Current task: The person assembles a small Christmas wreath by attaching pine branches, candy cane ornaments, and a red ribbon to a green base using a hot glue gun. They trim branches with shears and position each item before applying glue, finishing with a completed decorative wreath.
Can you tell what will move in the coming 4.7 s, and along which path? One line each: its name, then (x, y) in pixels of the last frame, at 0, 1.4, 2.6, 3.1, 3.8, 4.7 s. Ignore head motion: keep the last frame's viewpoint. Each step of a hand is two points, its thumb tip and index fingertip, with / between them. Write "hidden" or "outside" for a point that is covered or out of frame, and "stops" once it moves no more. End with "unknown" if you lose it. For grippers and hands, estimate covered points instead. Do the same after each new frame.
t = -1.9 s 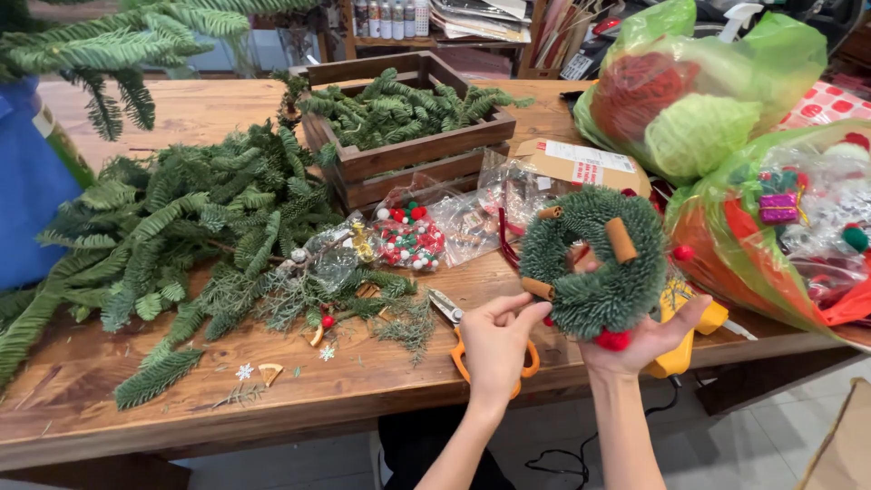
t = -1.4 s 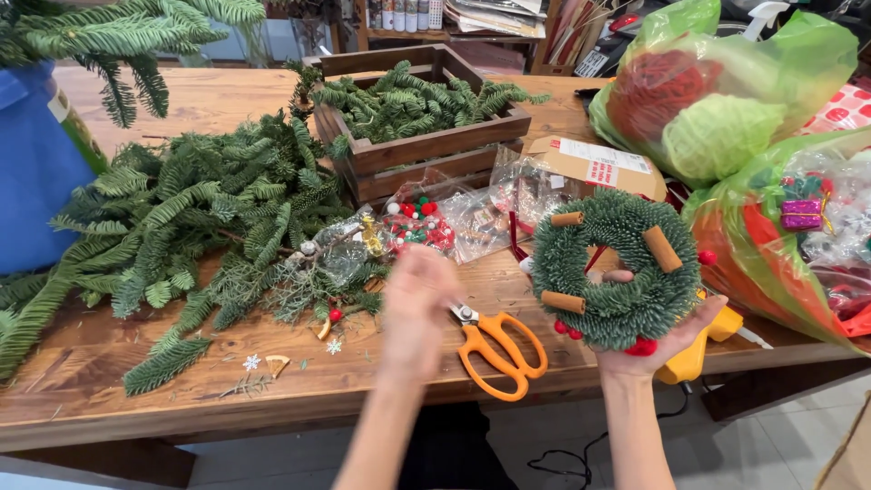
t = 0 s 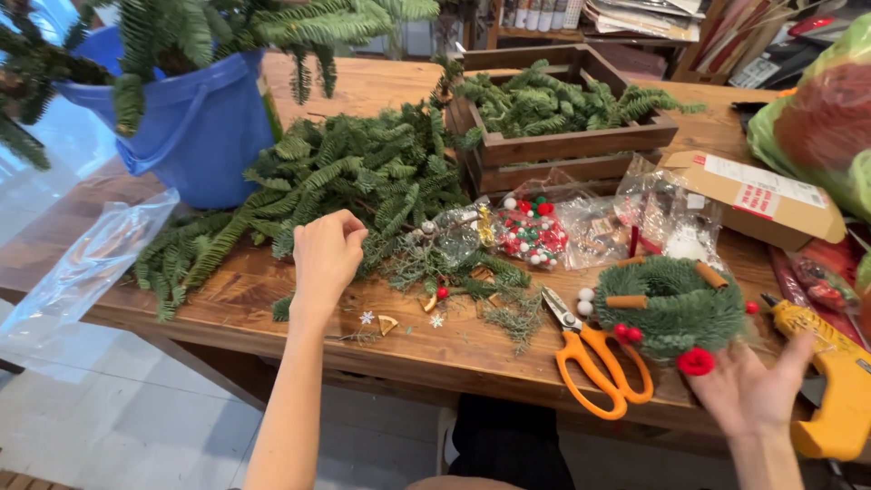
small green wreath with cinnamon sticks: (668, 305) (690, 314) stops
yellow hot glue gun: (833, 370) (833, 370) (833, 370) (833, 370) (847, 373) (870, 367)
left hand: (359, 230)/(365, 239) (524, 242)/(531, 230) (669, 347)/(669, 342) (674, 350)/(668, 347) (658, 321)/(675, 334) (683, 345)/(690, 342)
right hand: (816, 330)/(734, 337) (782, 331)/(773, 310) (709, 348)/(706, 339) (713, 352)/(709, 352) (805, 392)/(862, 416) (723, 346)/(712, 340)

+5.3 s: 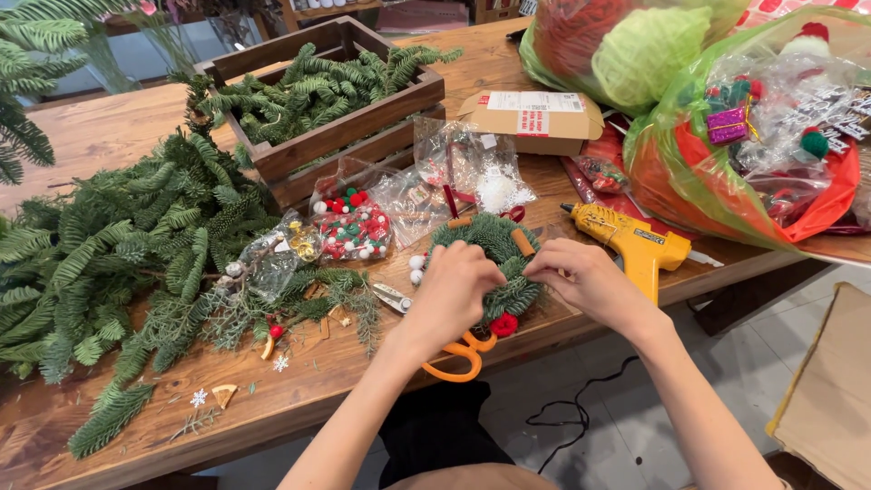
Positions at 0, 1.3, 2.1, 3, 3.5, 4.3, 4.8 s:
yellow hot glue gun: (634, 245) (643, 256) (643, 345) (642, 349) (656, 336) (689, 305) (679, 287)
small gray-green cypress sprig: (514, 283) (505, 273) (523, 292) (522, 294) (522, 305) hidden hidden
left hand: (495, 284)/(495, 293) (492, 273)/(494, 270) (511, 279)/(510, 282) (512, 282)/(511, 282) (517, 293)/(516, 297) (489, 293)/(491, 304) (498, 301)/(509, 304)
right hand: (531, 276)/(529, 280) (637, 301)/(660, 280) (609, 390)/(613, 334) (612, 395)/(612, 333) (618, 382)/(627, 315) (649, 344)/(666, 310) (653, 316)/(654, 295)

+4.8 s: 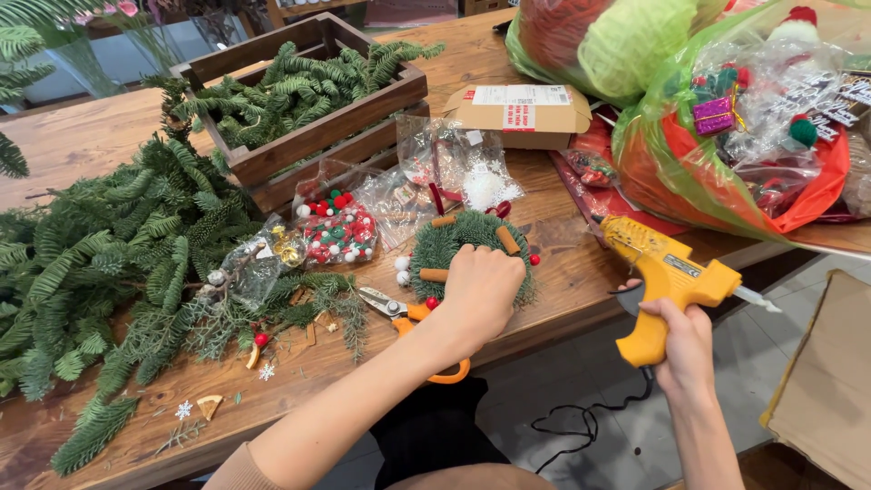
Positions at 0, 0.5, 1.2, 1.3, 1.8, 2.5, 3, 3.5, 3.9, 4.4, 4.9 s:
yellow hot glue gun: (667, 272) (636, 263) (608, 246) stops
left hand: (490, 292)/(500, 295) (494, 286)/(496, 291) (499, 276)/(490, 287) (500, 284)/(493, 283) (498, 281)/(496, 285) (498, 280)/(496, 283) (501, 287)/(501, 282) (494, 287)/(490, 294) (443, 302)/(441, 297) (459, 285)/(457, 290) (467, 296)/(462, 292)
right hand: (644, 302)/(645, 281) (613, 272)/(627, 266) (608, 236)/(618, 237) (556, 224)/(550, 205) (529, 220)/(535, 185) (508, 281)/(524, 190) (507, 284)/(518, 191) (505, 289)/(514, 192) (503, 292)/(519, 197) (496, 291)/(514, 192) (498, 292)/(512, 194)

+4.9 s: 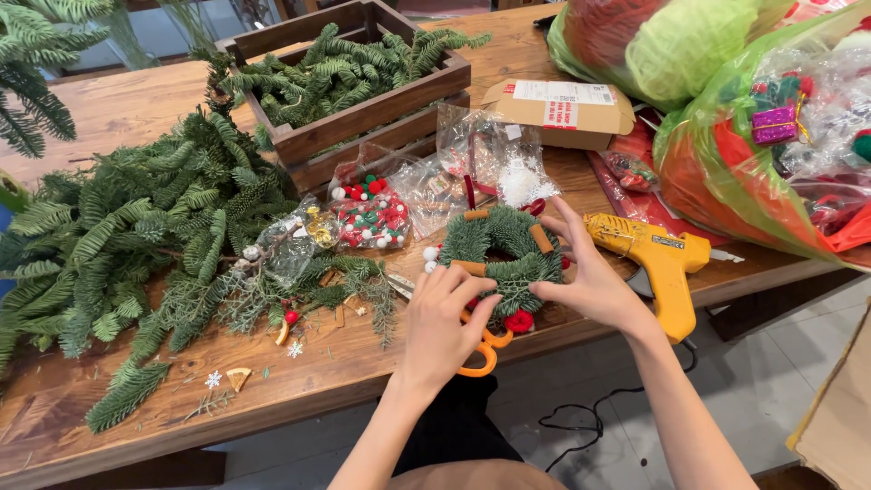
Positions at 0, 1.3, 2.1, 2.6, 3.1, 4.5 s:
small green wreath with cinnamon sticks: (501, 257) (501, 257) (501, 257) (515, 248) (496, 218) (488, 244)
left hand: (498, 295)/(492, 291) (509, 307)/(518, 298) (428, 251)/(423, 235) (462, 229)/(457, 218) (461, 269)/(451, 245) (359, 281)/(358, 283)
right hand: (529, 294)/(551, 194) (539, 282)/(558, 202) (566, 270)/(606, 224) (583, 239)/(613, 215) (550, 131)/(533, 125) (392, 372)/(374, 340)

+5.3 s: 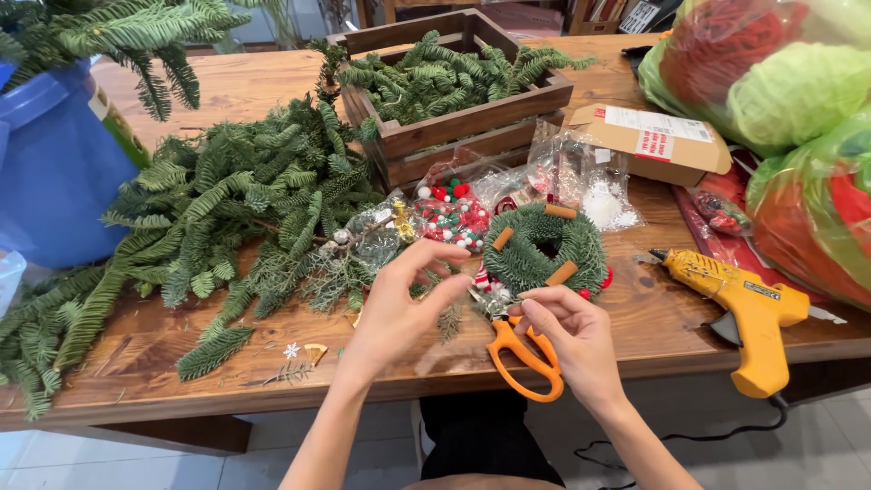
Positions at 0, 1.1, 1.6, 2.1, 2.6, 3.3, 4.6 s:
thin green cypress sprig: (501, 302) (548, 284) (551, 280) (557, 289) (563, 298) (551, 294) hidden
left hand: (467, 279)/(472, 261) (531, 267)/(524, 276) (538, 271)/(529, 283) (566, 303)/(557, 304) (551, 301)/(544, 292) (518, 283)/(522, 289) (549, 288)/(559, 292)
right hand: (526, 306)/(518, 300) (619, 311)/(609, 299) (635, 301)/(630, 288) (592, 300)/(588, 290) (591, 294)/(589, 293) (586, 295)/(586, 295) (733, 322)/(784, 327)

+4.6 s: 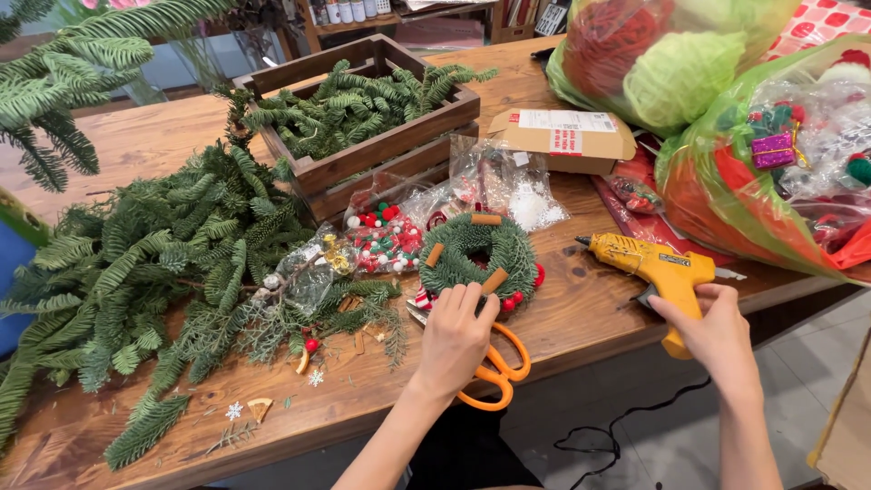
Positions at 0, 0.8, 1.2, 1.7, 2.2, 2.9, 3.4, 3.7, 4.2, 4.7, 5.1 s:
yellow hot glue gun: (661, 269) (658, 352) (607, 372) (613, 361) (613, 369) (614, 370) (609, 382) (618, 389) (656, 300) (645, 277) (644, 282)
thin green cypress sprig: hidden (469, 294) (475, 320) (482, 324) (480, 326) (477, 325) (476, 322) (471, 308) hidden hidden hidden
left hand: (477, 298)/(487, 301) (464, 282)/(465, 289) (473, 306)/(476, 307) (479, 312)/(482, 313) (480, 315)/(482, 314) (478, 309)/(479, 311) (478, 308)/(479, 310) (474, 300)/(470, 300) (455, 286)/(490, 268) (490, 314)/(475, 317) (488, 308)/(474, 318)
right hand: (652, 298)/(699, 294) (625, 397)/(616, 354) (580, 399)/(564, 379) (588, 391)/(573, 366) (590, 399)/(574, 354) (591, 402)/(570, 371) (590, 415)/(571, 389) (602, 427)/(584, 409) (644, 306)/(624, 300) (659, 285)/(678, 268) (687, 303)/(803, 317)

